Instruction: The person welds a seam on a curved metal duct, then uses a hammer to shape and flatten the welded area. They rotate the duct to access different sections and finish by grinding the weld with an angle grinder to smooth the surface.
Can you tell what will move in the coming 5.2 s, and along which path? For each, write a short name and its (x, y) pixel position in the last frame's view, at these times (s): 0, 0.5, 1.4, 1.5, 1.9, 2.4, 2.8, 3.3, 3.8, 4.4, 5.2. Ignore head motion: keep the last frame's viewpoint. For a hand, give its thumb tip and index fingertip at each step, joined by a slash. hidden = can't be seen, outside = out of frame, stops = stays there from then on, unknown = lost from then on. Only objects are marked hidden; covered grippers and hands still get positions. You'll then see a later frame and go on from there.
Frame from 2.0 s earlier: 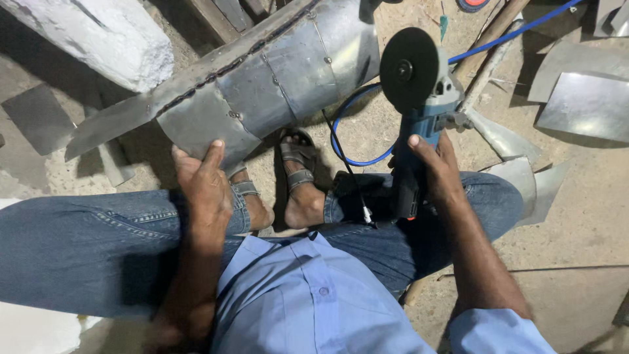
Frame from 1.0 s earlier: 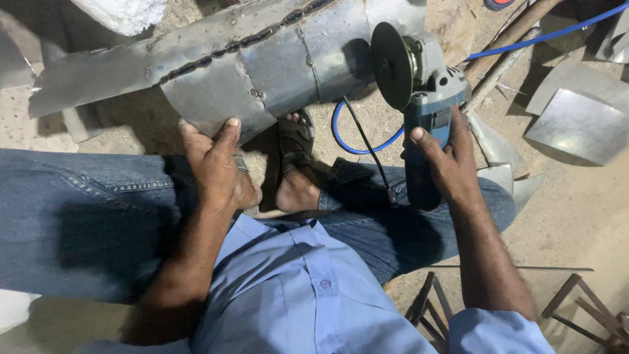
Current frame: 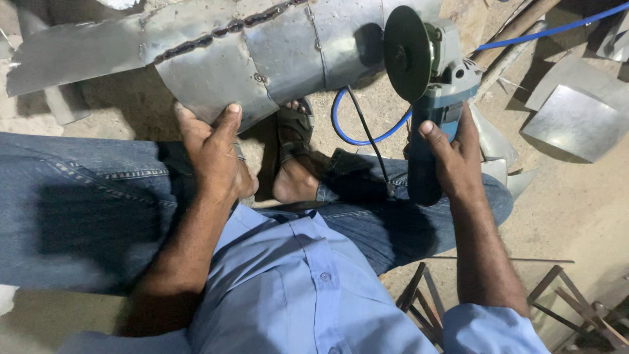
blue angle grinder: (437, 102) (439, 102) (442, 95) (442, 95) (443, 94) (442, 100) (439, 99) (438, 106) (443, 112) (448, 99) (400, 115)
left hand: (236, 111)/(200, 88) (238, 110)/(204, 89) (243, 113)/(201, 89) (243, 113)/(204, 90) (241, 111)/(197, 88) (240, 110)/(200, 86) (241, 110)/(197, 86) (236, 105)/(193, 78) (227, 102)/(186, 74) (260, 123)/(235, 107) (242, 101)/(203, 82)
right hand: (423, 125)/(444, 93) (424, 127)/(446, 93) (431, 118)/(448, 87) (432, 117)/(450, 86) (430, 117)/(451, 84) (423, 122)/(444, 92) (423, 122)/(443, 91) (424, 131)/(441, 103) (428, 133)/(446, 106) (433, 124)/(455, 94) (387, 141)/(408, 107)

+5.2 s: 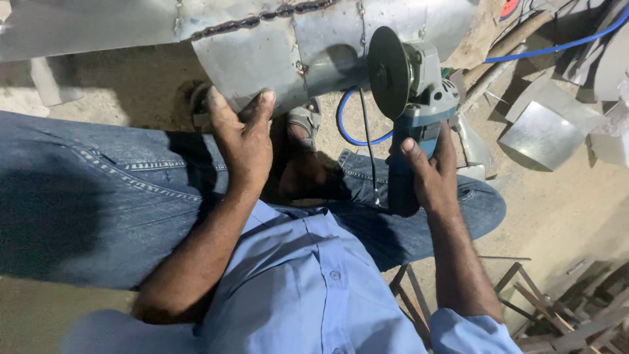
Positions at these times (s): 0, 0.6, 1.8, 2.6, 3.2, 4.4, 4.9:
curved welded sheet-metal duct: (285, 34) (286, 35) (277, 29) (280, 40) (275, 43) (270, 41) (275, 40)
blue angle grinder: (417, 118) (410, 114) (411, 105) (422, 106) (417, 103) (418, 85) (419, 86)
left hand: (269, 95)/(228, 73) (271, 93)/(233, 75) (270, 94)/(242, 79) (283, 109)/(259, 100) (281, 108)/(260, 101) stops
right hand: (406, 141)/(422, 111) (399, 138)/(418, 111) (392, 131)/(412, 105) (411, 128)/(426, 103) (405, 123)/(426, 92) (404, 110)/(417, 86) (402, 109)/(422, 75)

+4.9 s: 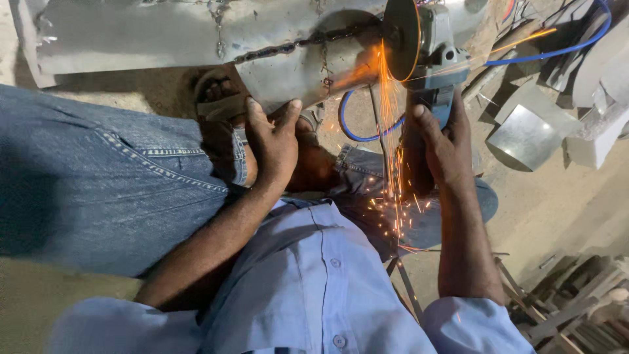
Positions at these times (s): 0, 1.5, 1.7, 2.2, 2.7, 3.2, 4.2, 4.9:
curved welded sheet-metal duct: (295, 35) (301, 39) (298, 40) (295, 41) (294, 41) (305, 38) (318, 27) (320, 28)
blue angle grinder: (432, 87) (472, 103) (482, 82) (479, 77) (487, 78) (491, 132) (468, 147) (458, 139)
left hand: (296, 102)/(280, 97) (296, 106)/(275, 89) (295, 108)/(275, 96) (296, 108)/(272, 97) (296, 108)/(272, 95) (292, 106)/(272, 93) (274, 71)/(259, 46) (274, 75)/(256, 52)
right hand: (416, 108)/(434, 77) (467, 121)/(475, 96) (477, 102)/(482, 79) (472, 94)/(480, 73) (484, 94)/(482, 75) (520, 161)/(467, 130) (473, 163)/(445, 138) (462, 155)/(437, 132)

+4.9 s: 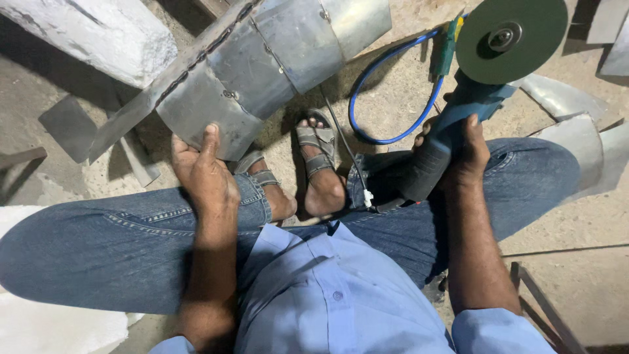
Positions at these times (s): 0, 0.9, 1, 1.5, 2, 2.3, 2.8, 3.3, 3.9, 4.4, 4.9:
curved welded sheet-metal duct: (241, 69) (235, 61) (232, 59) (229, 73) (217, 74) (217, 76) (215, 77) (215, 76) (212, 70) (249, 79) (264, 77)
blue angle grinder: (472, 98) (456, 110) (454, 106) (435, 81) (391, 64) (395, 65) (391, 67) (396, 64) (402, 64) (498, 110) (504, 125)
left hand: (214, 127)/(197, 116) (217, 125)/(195, 111) (217, 126)/(196, 114) (232, 136)/(214, 126) (222, 133)/(210, 125) (221, 131)/(210, 124) (220, 130)/(209, 123) (219, 130)/(208, 121) (215, 126)/(203, 116) (251, 139)/(237, 133) (264, 140)/(266, 140)
right hand: (476, 117)/(448, 100) (492, 126)/(440, 107) (488, 126)/(437, 104) (471, 83)/(431, 94) (397, 66)/(411, 53) (399, 65)/(412, 60) (402, 63)/(402, 66) (405, 64)/(411, 60) (426, 66)/(415, 72) (548, 125)/(476, 106) (505, 142)/(471, 122)

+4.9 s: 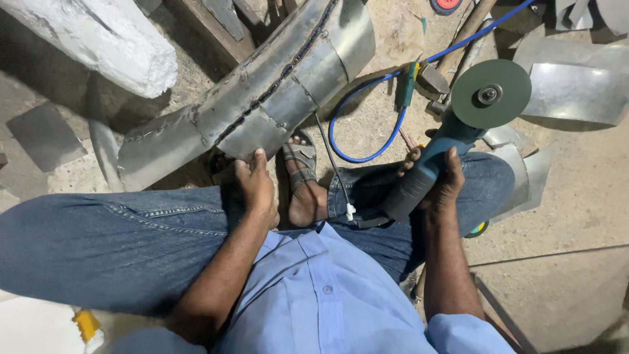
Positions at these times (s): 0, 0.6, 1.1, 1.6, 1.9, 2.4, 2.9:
curved welded sheet-metal duct: (260, 96) (240, 75) (248, 80) (247, 74) (247, 74) (247, 74) (277, 70)
blue angle grinder: (454, 140) (452, 137) (452, 139) (428, 132) (423, 131) (427, 122) (413, 125)
left hand: (258, 150)/(258, 152) (238, 130)/(244, 132) (245, 138)/(247, 141) (245, 134)/(246, 129) (125, 146)/(114, 145) (172, 55)/(184, 53) (252, 11)/(257, 43)
right hand: (456, 151)/(430, 139) (448, 152)/(429, 132) (445, 157)/(428, 136) (419, 145)/(408, 124) (415, 146)/(401, 125) (422, 129)/(407, 125) (408, 131)/(398, 122)

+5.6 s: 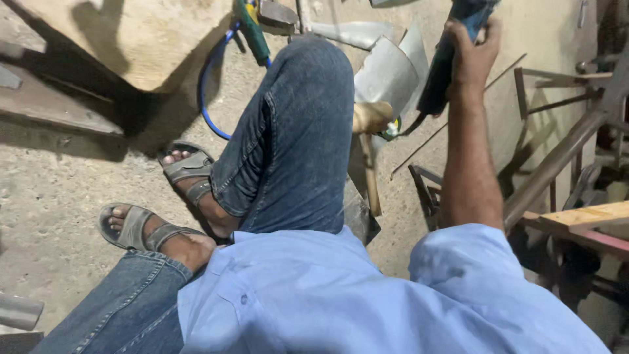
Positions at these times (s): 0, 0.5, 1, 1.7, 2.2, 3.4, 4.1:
curved welded sheet-metal duct: hidden hidden hidden outside (36, 102) (149, 70) (140, 90)
blue angle grinder: (455, 44) (402, 84) (368, 20) (359, 20) stops
wooden mallet: (370, 133) (370, 133) (370, 133) (370, 133) (356, 147) (444, 19) outside
right hand: (455, 18)/(471, 13) (397, 82)/(395, 85) (356, 16)/(372, 35) (325, 104)/(334, 81) (343, 175)/(357, 156) (405, 89)/(412, 70) (266, 14)/outside

